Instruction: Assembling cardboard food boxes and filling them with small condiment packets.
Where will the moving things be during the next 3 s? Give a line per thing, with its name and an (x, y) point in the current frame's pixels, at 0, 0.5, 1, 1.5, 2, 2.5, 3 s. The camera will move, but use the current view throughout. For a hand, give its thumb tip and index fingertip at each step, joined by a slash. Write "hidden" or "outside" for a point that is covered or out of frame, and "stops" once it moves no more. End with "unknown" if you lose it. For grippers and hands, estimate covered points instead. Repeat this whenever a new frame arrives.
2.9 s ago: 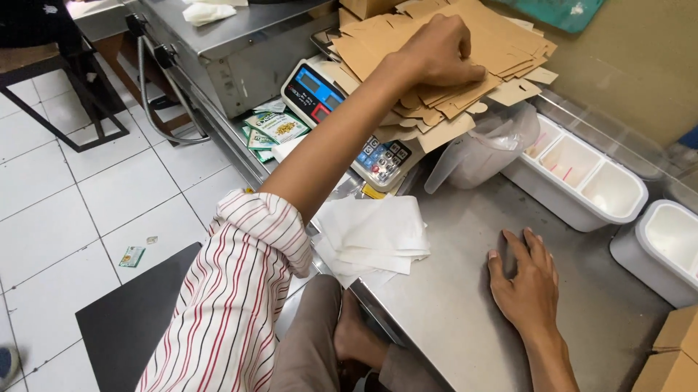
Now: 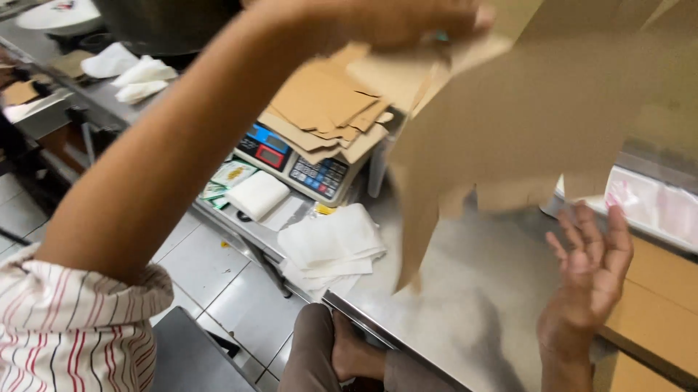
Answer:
flat die-cut cardboard box blank: hidden (444, 274) (470, 274) (471, 256) (456, 247) stops
right hand: (571, 255)/(614, 215) (538, 329)/(544, 324) (558, 336)/(569, 332) (506, 328)/(522, 314) (467, 330)/(476, 308) (515, 307)/(526, 313) (482, 304)/(512, 304)

